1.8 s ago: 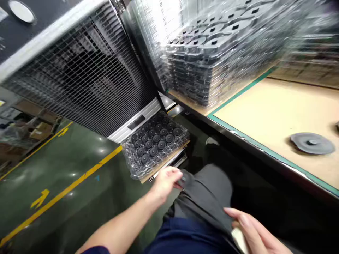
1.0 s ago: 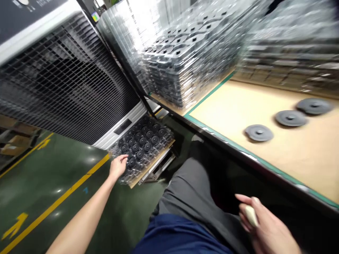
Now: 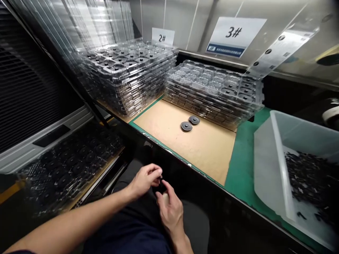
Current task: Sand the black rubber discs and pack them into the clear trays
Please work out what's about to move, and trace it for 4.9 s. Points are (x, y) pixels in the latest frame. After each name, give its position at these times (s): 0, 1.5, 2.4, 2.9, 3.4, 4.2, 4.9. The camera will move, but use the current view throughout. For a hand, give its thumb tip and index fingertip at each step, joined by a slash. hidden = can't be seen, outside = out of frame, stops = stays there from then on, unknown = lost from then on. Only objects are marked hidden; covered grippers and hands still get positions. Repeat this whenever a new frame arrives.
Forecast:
beige sanding block: (165, 196) (157, 199) (156, 190) (154, 204) (157, 199) (150, 196) (154, 196)
black rubber disc: (160, 179) (146, 188) (146, 200) (144, 196) (146, 193) (145, 207) (149, 184)
left hand: (163, 168)/(163, 171) (146, 196)/(149, 173) (143, 184)/(152, 180) (142, 177)/(153, 182) (143, 180)/(152, 180) (148, 182)/(158, 189) (144, 181)/(149, 171)
right hand: (160, 193)/(163, 184) (156, 196)/(154, 201) (157, 194)/(154, 191) (154, 199)/(153, 206) (156, 198)/(153, 201) (155, 198)/(149, 191) (154, 191)/(152, 199)

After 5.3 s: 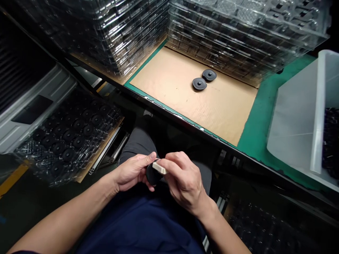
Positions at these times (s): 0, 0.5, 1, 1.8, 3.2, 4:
beige sanding block: (159, 168) (165, 161) (166, 167) (170, 159) (172, 178) (164, 187)
black rubber disc: (154, 174) (157, 150) (156, 157) (159, 163) (158, 160) (157, 166)
left hand: (157, 153)/(164, 169) (156, 154)/(155, 140) (153, 151)/(158, 143) (156, 155)/(163, 152) (161, 151)/(165, 148) (167, 159)/(162, 155)
right hand: (166, 168)/(156, 164) (164, 161)/(163, 165) (166, 163)/(166, 168) (167, 165)/(163, 164) (173, 160)/(170, 171) (163, 167)/(167, 184)

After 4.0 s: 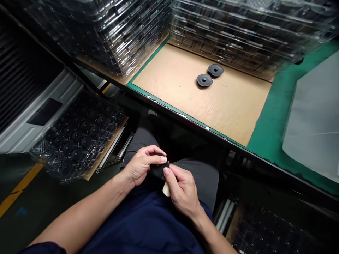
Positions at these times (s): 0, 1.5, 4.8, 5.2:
beige sanding block: (167, 188) (168, 164) hidden (175, 173)
black rubber disc: (159, 167) (128, 151) hidden hidden
black rubber disc: (204, 80) (204, 80) (185, 141) (167, 158)
left hand: (169, 160)/(165, 156) (125, 153)/(124, 152) (183, 149)/(199, 127) (163, 171)/(164, 144)
right hand: (165, 168)/(170, 185) (165, 150)/(163, 148) unknown

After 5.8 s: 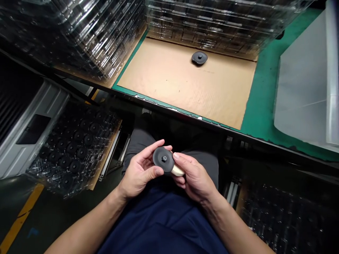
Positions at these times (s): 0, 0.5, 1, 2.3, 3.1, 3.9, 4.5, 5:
beige sanding block: (178, 170) (179, 154) (178, 150) (171, 162) (169, 156) (169, 159) (169, 161) (165, 162)
black rubber disc: (164, 159) (158, 160) (157, 162) (152, 159) (152, 162) (154, 165) (155, 166) (156, 170)
left hand: (164, 169)/(163, 141) (163, 175)/(159, 143) (159, 172)/(157, 143) (153, 169)/(152, 142) (146, 150)/(157, 147) (150, 152)/(161, 150) (150, 152)/(160, 150) (155, 155)/(166, 156)
right hand: (172, 152)/(168, 161) (176, 160)/(172, 157) (177, 154)/(172, 154) (171, 162)/(167, 165) (168, 164)/(166, 168) (168, 164)/(166, 169) (168, 164)/(164, 166) (168, 166)/(160, 162)

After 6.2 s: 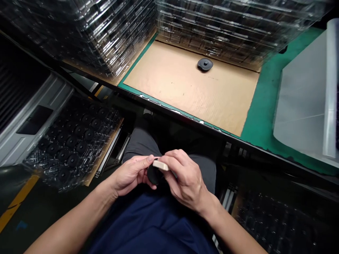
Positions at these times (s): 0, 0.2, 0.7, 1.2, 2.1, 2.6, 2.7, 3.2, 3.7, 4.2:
beige sanding block: (161, 166) (161, 162) (160, 162) (164, 159) (171, 176) (171, 179) (169, 183) (169, 188) (167, 184) (174, 178)
black rubber disc: (155, 174) (156, 167) (155, 169) (156, 155) (153, 163) (157, 161) (157, 164) (158, 168) (158, 163) (164, 159)
left hand: (156, 156)/(163, 165) (155, 154)/(162, 156) (154, 155)/(162, 160) (157, 165)/(154, 145) (155, 156)/(158, 149) (162, 166)/(161, 143) (165, 167)/(162, 148) (163, 158)/(163, 155) (170, 163)/(165, 152) (156, 145)/(157, 152)
right hand: (166, 167)/(157, 164) (165, 165)/(159, 163) (165, 165)/(159, 163) (161, 160)/(162, 168) (170, 159)/(166, 169) (167, 160)/(164, 177) (166, 163)/(163, 180) (166, 168)/(173, 186) (168, 166)/(171, 185) (172, 159)/(173, 177)

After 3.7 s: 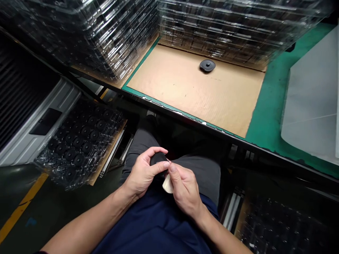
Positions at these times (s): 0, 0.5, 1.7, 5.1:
beige sanding block: (168, 184) (176, 179) (182, 169) hidden
black rubber disc: (159, 163) (166, 160) (159, 153) hidden
left hand: (172, 163)/(167, 152) (158, 146)/(159, 152) (139, 164)/(156, 158) unknown
right hand: (169, 166)/(172, 185) (173, 160)/(175, 178) (179, 151)/(172, 160) (157, 89)/(164, 97)

